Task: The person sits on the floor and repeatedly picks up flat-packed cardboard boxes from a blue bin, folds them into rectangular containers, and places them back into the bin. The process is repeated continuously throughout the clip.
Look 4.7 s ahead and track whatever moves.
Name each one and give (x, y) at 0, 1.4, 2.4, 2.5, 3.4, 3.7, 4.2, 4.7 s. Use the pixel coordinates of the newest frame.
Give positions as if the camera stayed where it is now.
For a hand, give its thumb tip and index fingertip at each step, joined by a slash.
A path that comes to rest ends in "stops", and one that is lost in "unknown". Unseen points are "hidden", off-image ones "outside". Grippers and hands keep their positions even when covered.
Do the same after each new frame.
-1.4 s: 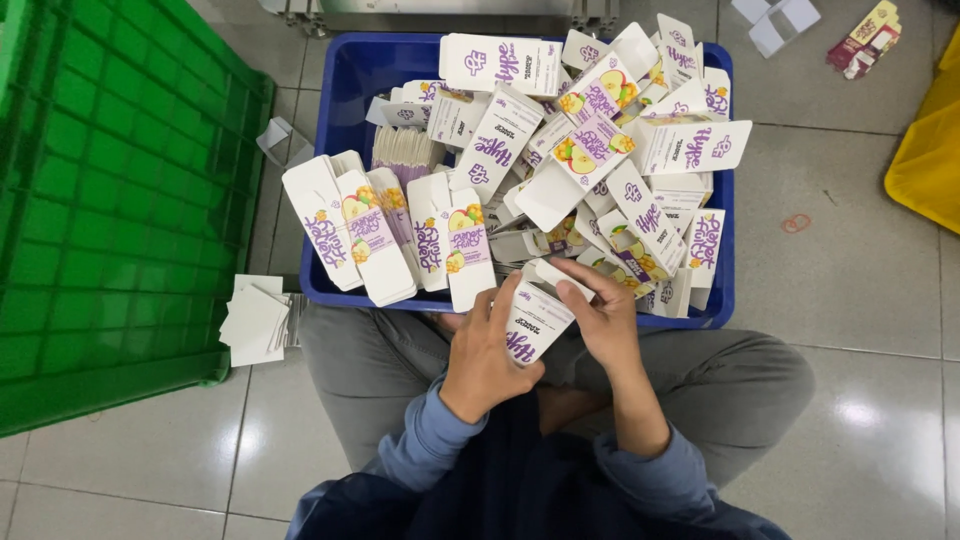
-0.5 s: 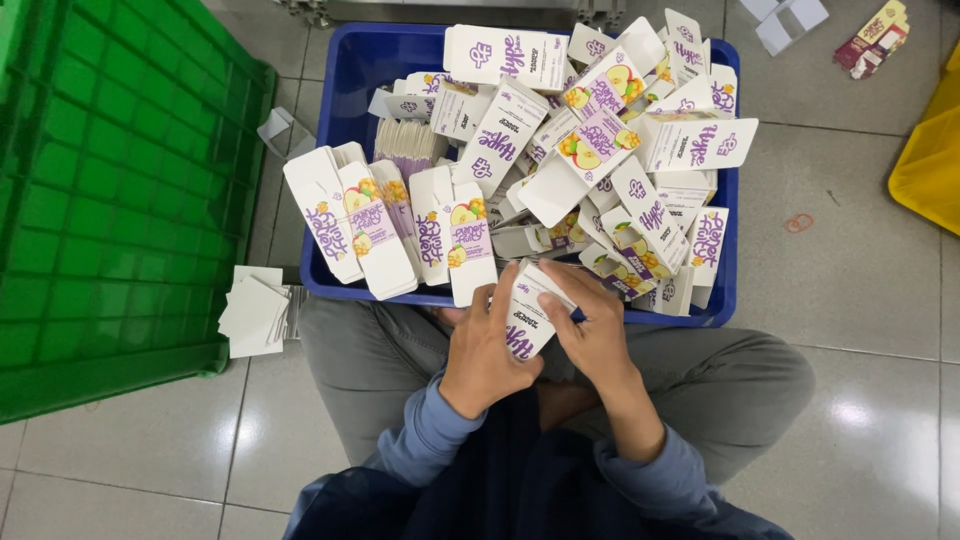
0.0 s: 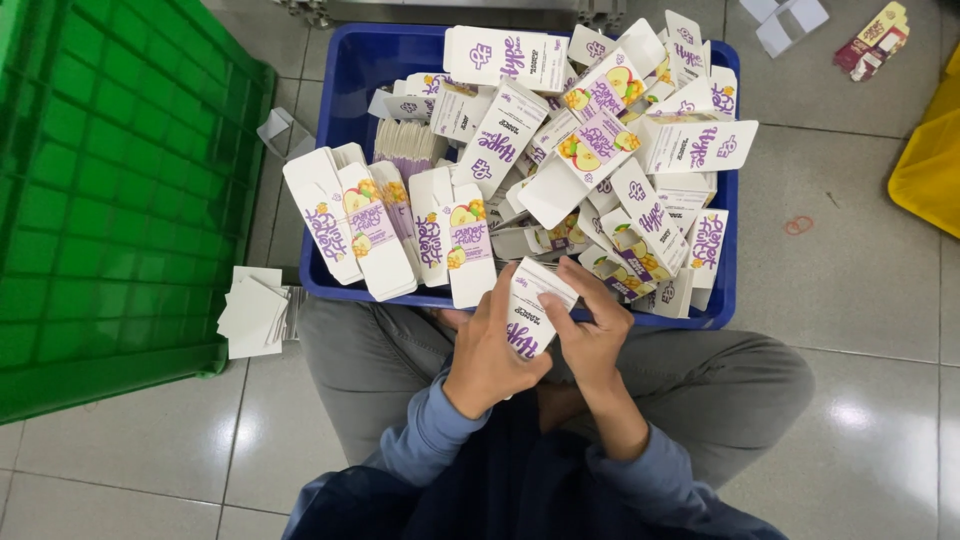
white and purple Hype carton: (533, 312) (527, 323) (389, 133) stops
white and purple Hype carton: hidden hidden hidden hidden hidden hidden (485, 297) (465, 284)
white and purple fruit-print carton: (454, 233) (454, 233) (454, 233) (454, 233) (455, 241) (471, 270) (491, 297) (528, 253)
left hand: (540, 352)/(511, 260) (544, 351)/(504, 260) (456, 290)/(436, 256) (461, 293)/(437, 256) (455, 300)/(447, 267) (515, 290)/(441, 232) (502, 296)/(477, 248) (486, 293)/(467, 237)
right hand: (540, 292)/(560, 266) (544, 298)/(548, 266) (476, 252)/(492, 220) (477, 278)/(497, 243) (488, 296)/(489, 258) (498, 331)/(501, 300) (499, 349)/(501, 304) (554, 326)/(540, 289)

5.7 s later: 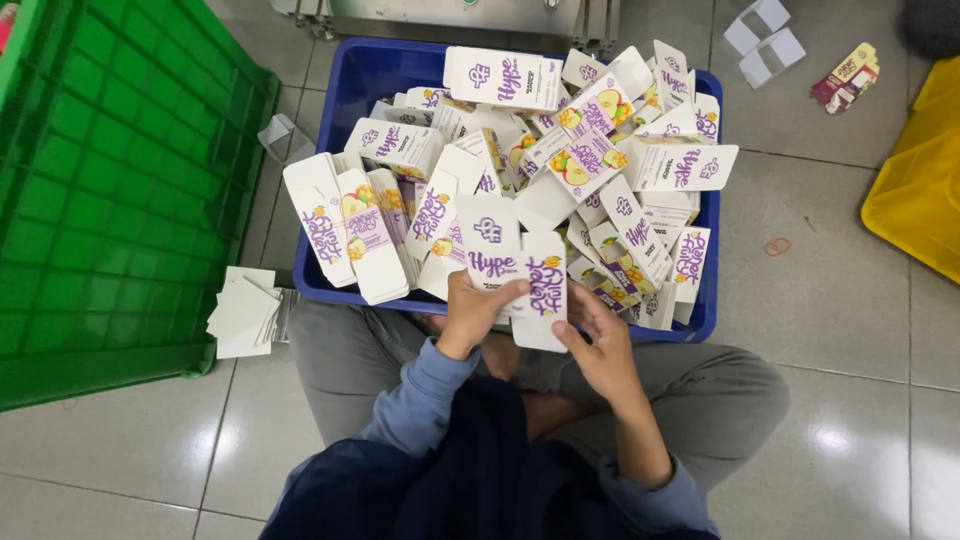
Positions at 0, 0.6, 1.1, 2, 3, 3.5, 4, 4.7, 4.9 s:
white and purple Hype carton: (511, 270) (517, 273) (522, 275) (585, 275) (551, 315) (550, 335) (537, 334) (538, 323) (541, 323)
left hand: (535, 289)/(518, 276) (519, 274)/(515, 267) (509, 258)/(519, 262) (558, 341)/(528, 256) (556, 316)/(537, 245) (555, 326)/(545, 292) (552, 317)/(526, 258) (550, 354)/(533, 259) (549, 356)/(536, 260)
right hand: (548, 322)/(560, 283) (552, 302)/(556, 291) (571, 308)/(570, 285) (631, 315)/(637, 260) (588, 301)/(593, 261) (584, 308)/(575, 299) (565, 297)/(577, 280) (573, 288)/(565, 267) (573, 286)/(569, 266)

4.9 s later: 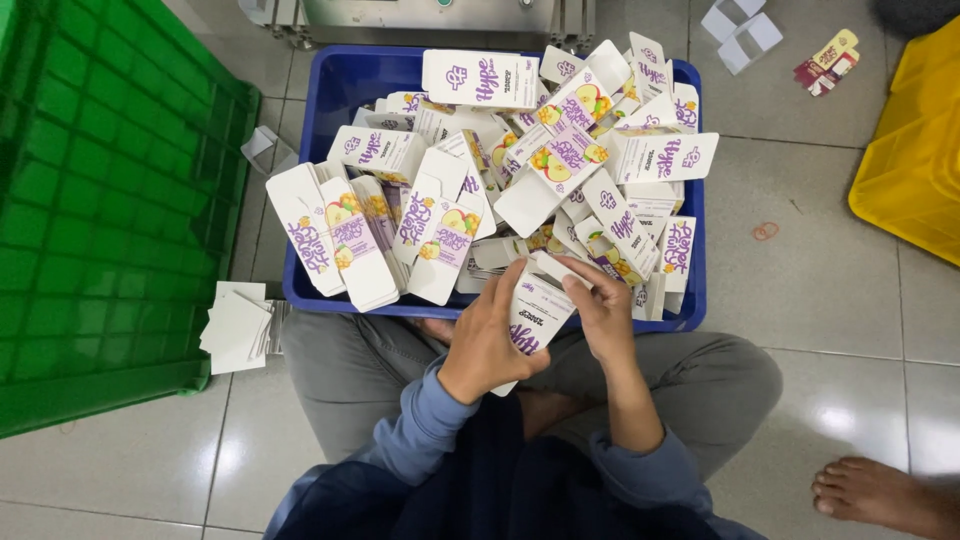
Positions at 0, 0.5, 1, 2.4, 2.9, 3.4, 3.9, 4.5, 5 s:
white and purple Hype carton: (533, 318) (532, 318) (530, 319) (535, 320) (507, 123) (430, 240) stops
white and purple fruit-print carton: (442, 220) (442, 220) (442, 220) (442, 220) (442, 220) (447, 223) (475, 249) (522, 273) (529, 289)
left hand: (540, 350)/(522, 254) (540, 351)/(520, 257) (543, 348)/(519, 254) (545, 360)/(523, 259) (402, 268)/(371, 233) (474, 266)/(409, 209) (498, 282)/(467, 258) (525, 289)/(517, 282) (513, 293)/(492, 240)
right hand: (561, 278)/(556, 259) (561, 282)/(549, 265) (546, 305)/(544, 266) (543, 300)/(544, 267) (529, 168)/(538, 113) (505, 286)/(509, 253) (531, 286)/(541, 260) (557, 283)/(577, 251) (553, 296)/(574, 247)

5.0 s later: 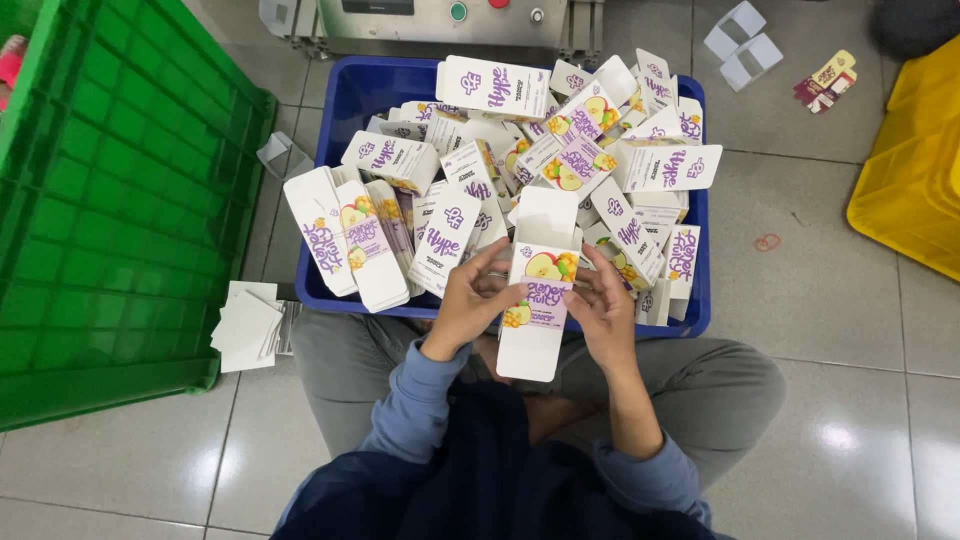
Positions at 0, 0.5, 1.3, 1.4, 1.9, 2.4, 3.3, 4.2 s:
white and purple fruit-print carton: (540, 288) (544, 291) (558, 295) (542, 296) (521, 293) (516, 298) (534, 329) (529, 310)
left hand: (525, 292)/(505, 240) (529, 307)/(500, 240) (491, 278)/(496, 236) (524, 303)/(508, 241) (526, 304)/(492, 226) (516, 303)/(493, 229) (545, 311)/(530, 288) (547, 335)/(513, 246)
right hand: (564, 295)/(585, 248) (576, 304)/(593, 249) (572, 307)/(569, 317) (558, 309)/(547, 328) (587, 282)/(599, 244) (579, 278)/(587, 242) (557, 299)/(562, 300) (556, 284)/(555, 285)

